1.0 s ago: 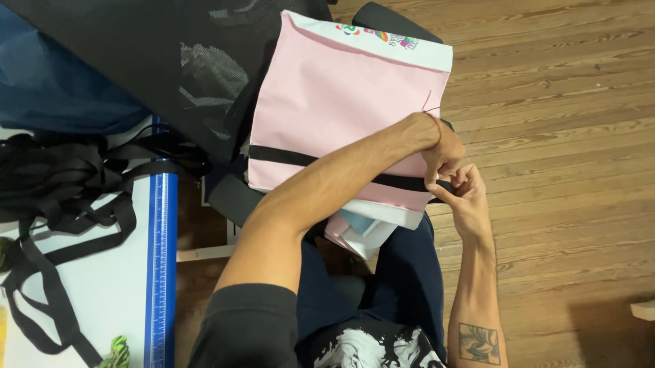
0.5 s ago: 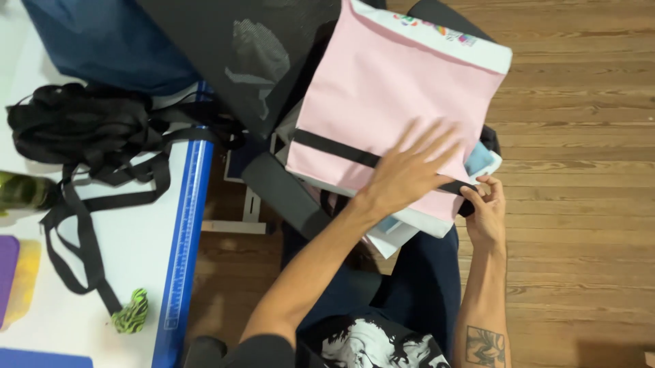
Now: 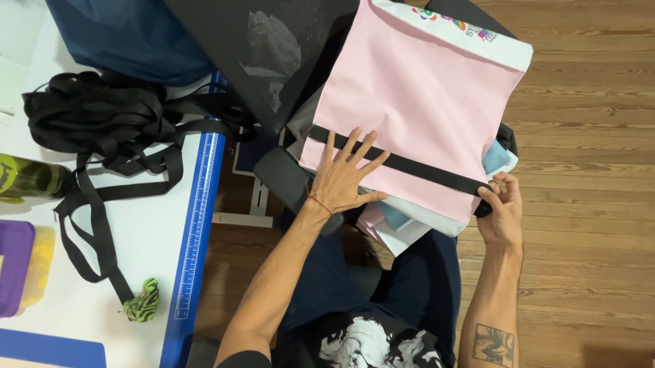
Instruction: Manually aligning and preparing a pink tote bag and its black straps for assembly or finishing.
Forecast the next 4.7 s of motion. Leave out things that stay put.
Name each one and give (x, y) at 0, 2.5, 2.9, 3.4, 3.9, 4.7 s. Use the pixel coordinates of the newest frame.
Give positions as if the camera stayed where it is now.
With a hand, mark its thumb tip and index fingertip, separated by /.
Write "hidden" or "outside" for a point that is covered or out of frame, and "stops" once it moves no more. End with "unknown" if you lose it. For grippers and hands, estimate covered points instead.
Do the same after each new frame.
pink tote bag: (414, 114) (423, 132) (395, 114) (394, 108) stops
black bag strap: (399, 163) (425, 156) (379, 160) stops
left hand: (387, 198)/(388, 153) (82, 283)/(80, 281) (395, 215)/(392, 206) (443, 190)/(443, 185) stops
right hand: (479, 191)/(494, 176) (490, 192)/(506, 184) (454, 194)/(477, 189) (459, 196)/(481, 185) (458, 195)/(481, 186) (452, 199)/(479, 193)

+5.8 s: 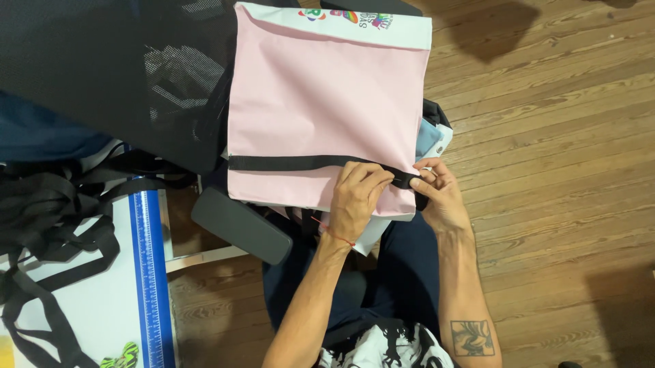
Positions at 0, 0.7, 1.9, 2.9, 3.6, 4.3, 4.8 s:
pink tote bag: (327, 110) (329, 109) (330, 110) (331, 112) (330, 117) (326, 120) (329, 127)
black bag strap: (323, 162) (325, 165) (324, 171) (325, 168) (323, 172) (321, 172) (319, 178)
right hand: (412, 181)/(418, 166) (406, 183)/(413, 170) (402, 191)/(407, 174) (401, 186)/(405, 165) (399, 185)/(407, 166) (397, 186)/(408, 169) (397, 189)/(407, 174)

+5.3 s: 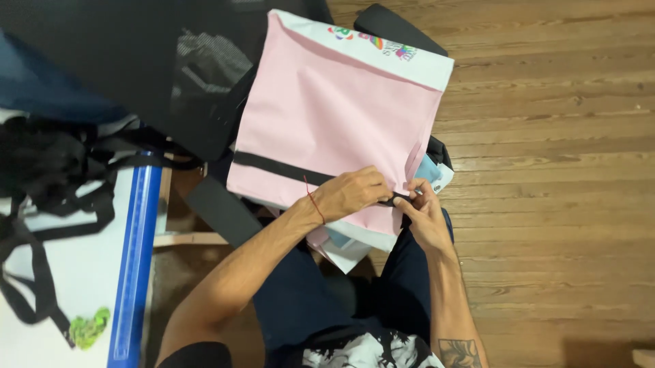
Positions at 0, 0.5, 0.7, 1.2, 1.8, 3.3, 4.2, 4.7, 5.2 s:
pink tote bag: (340, 128) (351, 133) (354, 133) (347, 127) (357, 116) (359, 129) (364, 127) (361, 125) (366, 133)
black bag strap: (317, 179) (325, 176) (325, 173) (316, 173) (328, 173) (332, 181) (334, 186) (331, 181) (333, 190)
left hand: (382, 207)/(385, 201) (427, 259)/(424, 251) (400, 210)/(414, 197) (385, 200)/(385, 193) (401, 208)/(391, 209) (409, 216)/(403, 215) (410, 222)/(406, 223) (408, 222)/(406, 225) (411, 225)/(409, 228)
right hand: (394, 204)/(405, 191) (401, 204)/(409, 181) (402, 201)/(412, 175) (398, 197)/(398, 173) (398, 202)/(390, 193) (259, 144)/(257, 149) (340, 178)/(326, 183) (399, 196)/(391, 201) (309, 168)/(306, 167)

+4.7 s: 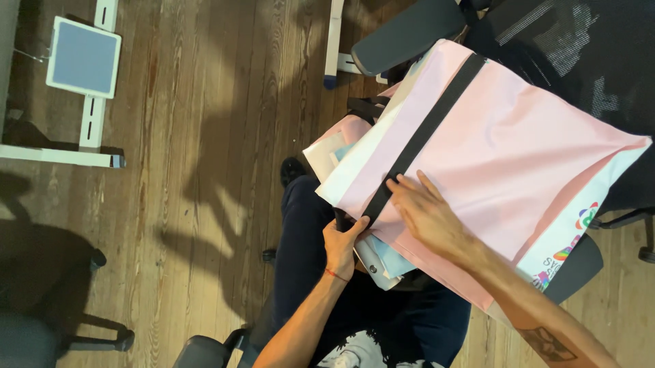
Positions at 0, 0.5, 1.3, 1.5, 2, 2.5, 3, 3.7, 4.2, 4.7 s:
pink tote bag: (481, 174) (471, 179) (473, 176) (475, 176) (479, 174) (479, 175) (471, 178) (465, 179) (470, 175) (473, 168)
black bag strap: (420, 140) (409, 142) (410, 130) (408, 134) (413, 126) (414, 131) (410, 138) (407, 139) (409, 136) (411, 133)
left hand: (365, 218)/(362, 217) (362, 221)/(358, 220) (354, 209)/(335, 203) (350, 214)/(341, 214) (347, 199)/(337, 197) (357, 188)/(348, 183) (364, 197)/(361, 192) (362, 207)/(355, 194) (365, 208)/(362, 195) (368, 205)/(363, 195)
right hand: (399, 206)/(394, 198) (438, 115)/(440, 111) (442, 107)/(443, 104) (441, 106)/(444, 104) (443, 105)/(445, 102) (448, 104)/(449, 102) (469, 81)/(470, 62) (455, 97)/(456, 72) (395, 215)/(385, 204) (395, 206)/(388, 201)

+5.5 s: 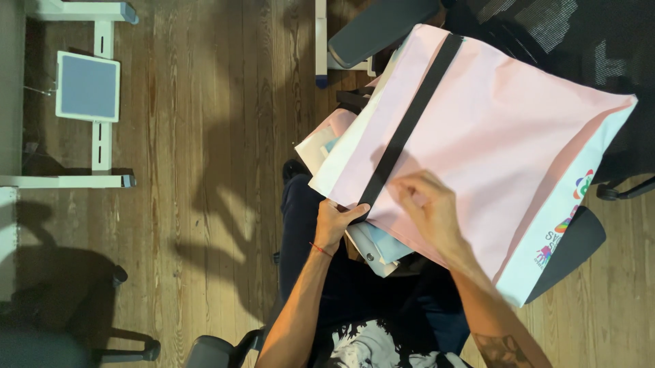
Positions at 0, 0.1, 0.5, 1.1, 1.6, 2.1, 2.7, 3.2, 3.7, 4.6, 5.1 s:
right hand: (399, 189)/(394, 181) (412, 165)/(406, 154) (451, 79)/(449, 56) (398, 186)/(389, 175) (387, 192)/(382, 186) (378, 200)/(373, 189) (377, 204)/(376, 197) (374, 212)/(371, 206) (371, 207)/(370, 203) (373, 207)/(375, 202) (375, 204)/(376, 199)

